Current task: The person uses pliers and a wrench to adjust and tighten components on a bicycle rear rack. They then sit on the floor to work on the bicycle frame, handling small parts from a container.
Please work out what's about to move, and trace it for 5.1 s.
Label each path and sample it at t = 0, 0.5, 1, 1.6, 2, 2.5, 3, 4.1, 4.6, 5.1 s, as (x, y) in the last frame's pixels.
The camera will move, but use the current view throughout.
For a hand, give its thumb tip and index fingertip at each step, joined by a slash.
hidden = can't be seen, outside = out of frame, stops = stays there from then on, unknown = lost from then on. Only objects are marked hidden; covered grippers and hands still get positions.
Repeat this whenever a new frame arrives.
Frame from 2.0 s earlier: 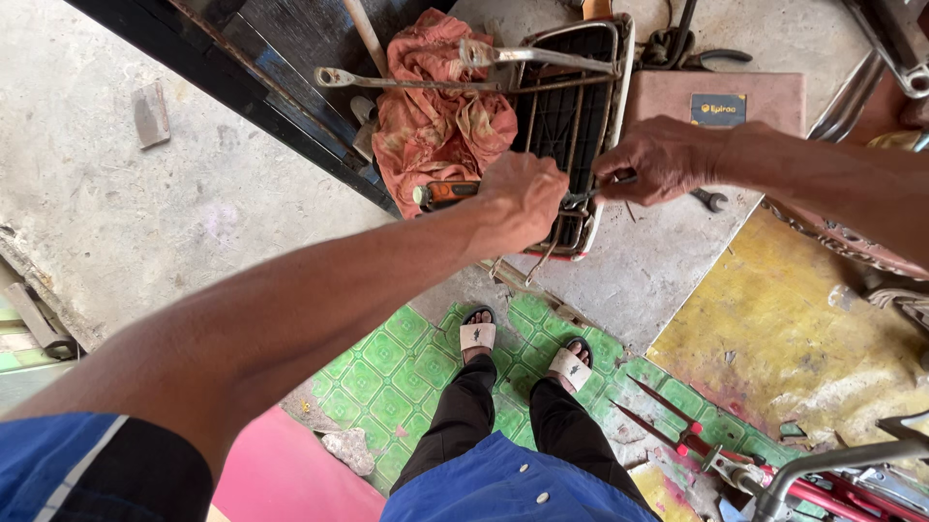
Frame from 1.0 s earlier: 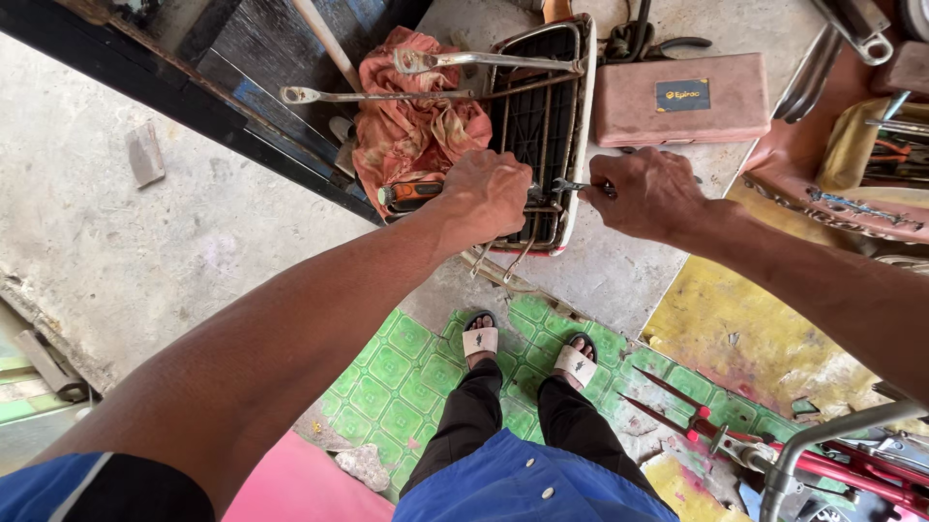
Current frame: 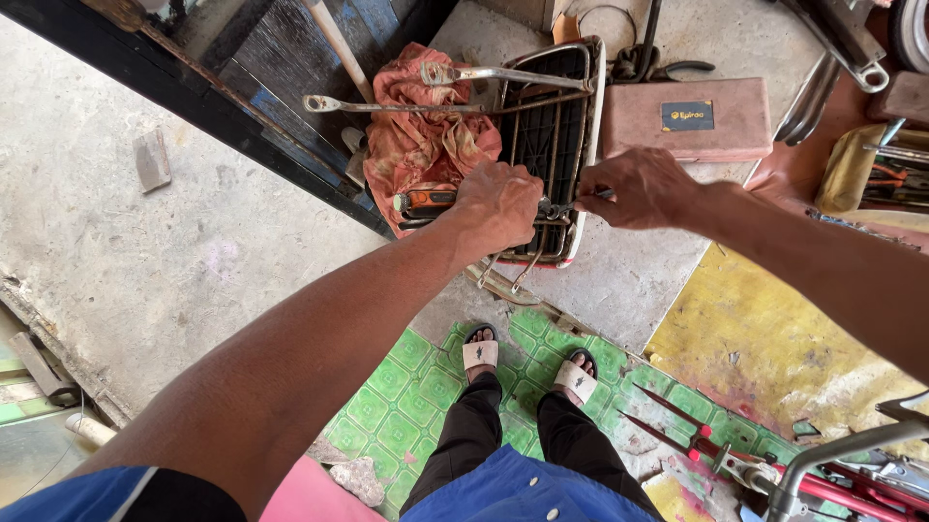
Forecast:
bicycle rear rack: (550, 151) (545, 148) (544, 151) (539, 148) (533, 147) (536, 147) (543, 155) (538, 149) (543, 148) (578, 161)
locking pliers with orange and black handle: (440, 200) (436, 197) (434, 201) (426, 205) (410, 209) (406, 208) (413, 199) (388, 195) (389, 196) (527, 213)
silver combination wrench: (584, 200) (561, 200) (567, 184) (567, 184) (567, 184) (567, 184) hidden hidden (613, 214) (624, 238)
left hand: (516, 218)/(516, 201) (510, 223)/(507, 202) (504, 225)/(498, 211) (504, 222)/(498, 206) (493, 223)/(484, 212) (486, 231)/(475, 220) (495, 226)/(501, 215) (467, 216)/(458, 215) (466, 217)/(463, 202) (569, 242)/(576, 228)
right hand: (570, 200)/(583, 200) (538, 165)/(561, 155) (546, 98)/(566, 84) (544, 82)/(545, 68) (533, 53)/(537, 73) (526, 35)/(549, 72) (586, 24)/(594, 36) (593, 147)/(590, 145) (620, 215)/(614, 217) (611, 253)/(608, 257)

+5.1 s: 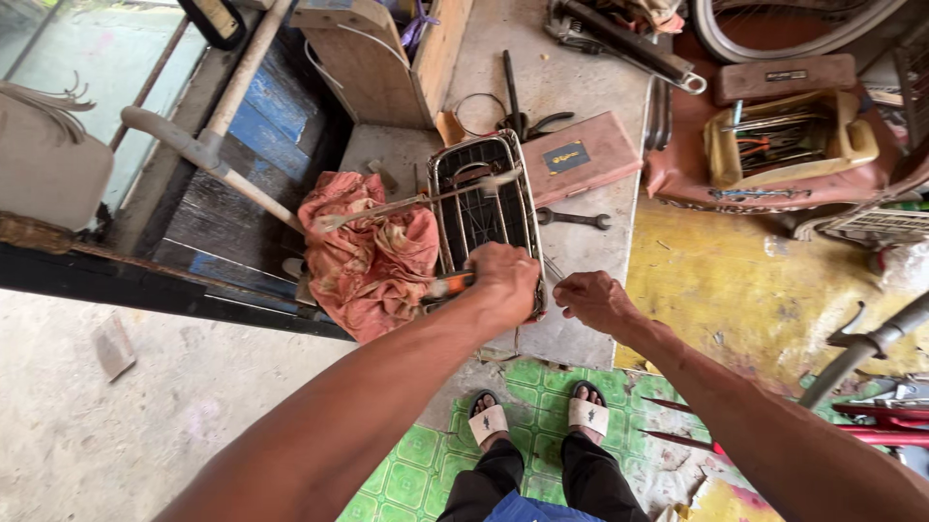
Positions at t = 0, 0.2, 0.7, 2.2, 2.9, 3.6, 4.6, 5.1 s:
locking pliers with orange and black handle: (462, 281) (493, 285) (482, 275) hidden hidden hidden hidden hidden
left hand: (510, 293)/(512, 279) (522, 304)/(526, 286) (594, 319)/(601, 289) outside outside outside (914, 508)/(909, 488) (883, 508)/(873, 487)
right hand: (550, 289)/(550, 293) (553, 298)/(552, 301) (619, 324)/(620, 327) outside outside outside (910, 514)/(911, 493) (902, 516)/(898, 504)

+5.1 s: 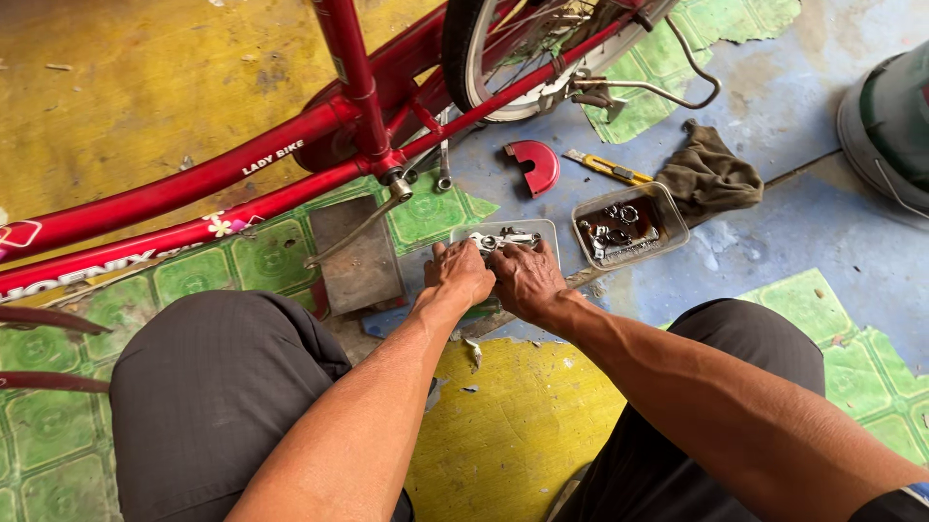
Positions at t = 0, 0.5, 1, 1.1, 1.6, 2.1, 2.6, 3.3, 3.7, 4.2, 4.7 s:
left hand: (482, 280)/(472, 260) (471, 279)/(462, 257) (479, 273)/(469, 268) (478, 273)/(468, 267) (462, 272)/(464, 246) (460, 278)/(462, 270) (475, 272)/(480, 239) (472, 265)/(472, 235) (472, 258)/(482, 221) (467, 254)/(478, 236) (478, 259)/(484, 238)
right hand: (498, 277)/(492, 263) (497, 294)/(497, 276) (498, 294)/(500, 271) (497, 292)/(490, 258) (498, 292)/(499, 273) (507, 288)/(495, 269) (507, 289)/(494, 265) (501, 276)/(516, 245) (541, 228)/(543, 222) (529, 259)/(530, 240) (538, 235)/(527, 226)

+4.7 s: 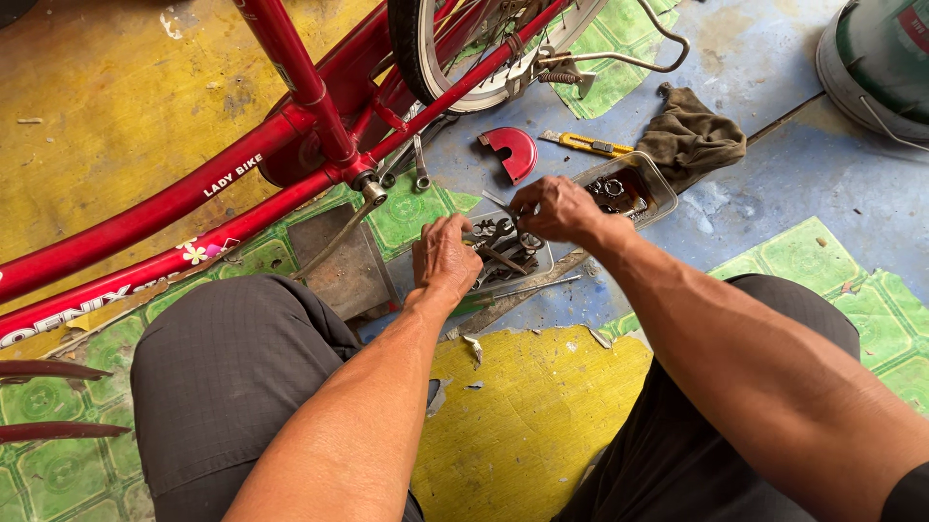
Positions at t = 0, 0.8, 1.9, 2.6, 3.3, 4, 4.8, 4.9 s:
left hand: (466, 254)/(469, 232) (478, 278)/(476, 253) (508, 201)/(498, 220) unknown
right hand: (524, 221)/(511, 214) (514, 238)/(501, 233) (540, 187)/(520, 207) unknown

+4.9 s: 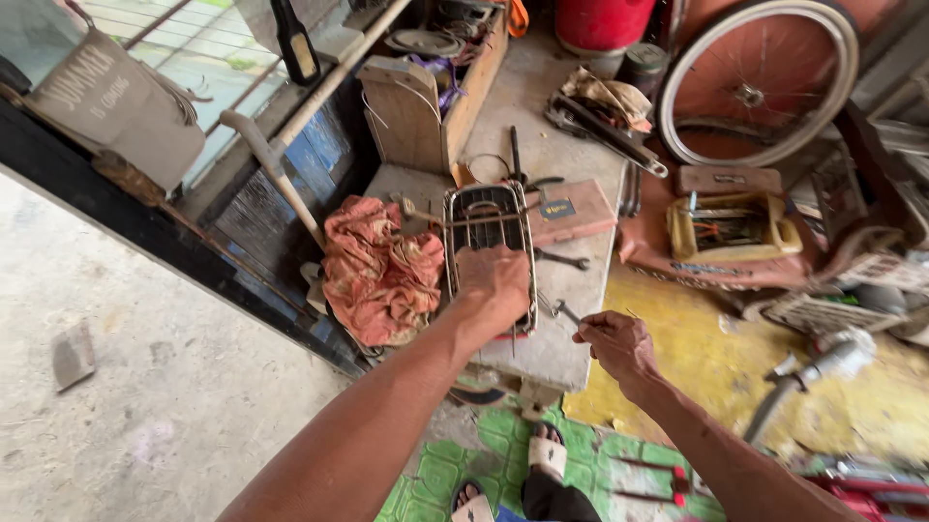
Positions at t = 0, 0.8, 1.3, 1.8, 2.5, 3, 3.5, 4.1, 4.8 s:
bicycle rear rack: (489, 246) (476, 260) (473, 259) (479, 261) stops
locking pliers with orange and black handle: hidden (409, 294) (386, 300) (391, 300) (399, 301) stops
small open-ended steel wrench: (570, 315) (522, 294) (504, 284) (504, 286) (511, 291) (503, 289) (505, 287) (511, 278) (502, 281)
left hand: (512, 288)/(511, 281) (437, 291)/(435, 293) (442, 301)/(436, 300) (450, 299)/(448, 302) (459, 299)/(457, 302) stops
right hand: (580, 326)/(579, 326) (534, 294)/(533, 295) (520, 282)/(515, 287) (519, 281)/(521, 284) (521, 294)/(525, 297) (512, 288)/(522, 290) (510, 286)/(523, 290) (523, 271)/(522, 275) (519, 274)/(516, 274)

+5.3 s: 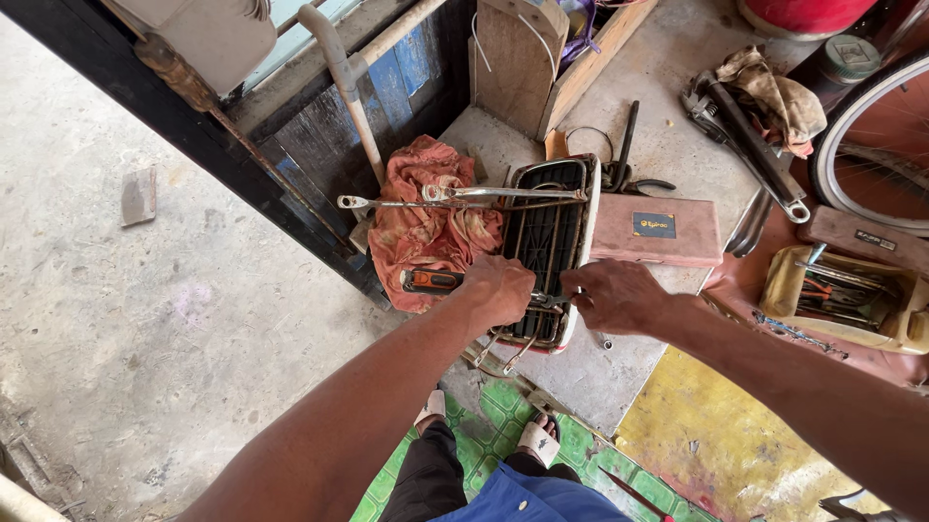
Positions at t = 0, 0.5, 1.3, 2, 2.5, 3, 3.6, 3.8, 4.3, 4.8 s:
bicycle rear rack: (547, 249) (545, 248) (543, 249) (535, 243) (538, 244) (532, 239) stops
locking pliers with orange and black handle: (446, 281) (433, 279) (433, 289) (428, 297) (431, 299) (476, 292) (459, 291) stops
small open-ended steel wrench: (560, 297) (550, 297) (555, 295) (550, 289) (552, 287) (541, 285) (533, 285) (531, 285) (532, 284) (546, 269)
left hand: (508, 303)/(506, 298) (502, 291)/(496, 292) (499, 307)/(494, 298) (495, 308)/(489, 300) (495, 309)/(493, 299) (469, 321)/(454, 315) (432, 320)/(430, 309) (438, 314)/(437, 297) (452, 310)/(443, 299) (458, 310)/(444, 299)
right hand: (579, 297)/(573, 301) (547, 276)/(574, 289) (543, 267)/(565, 273) (524, 266)/(567, 276) (526, 260)/(559, 267) (512, 261)/(550, 268) (507, 261)/(538, 257) (511, 260)/(538, 253) (515, 253)/(541, 252) (568, 210)/(560, 226)

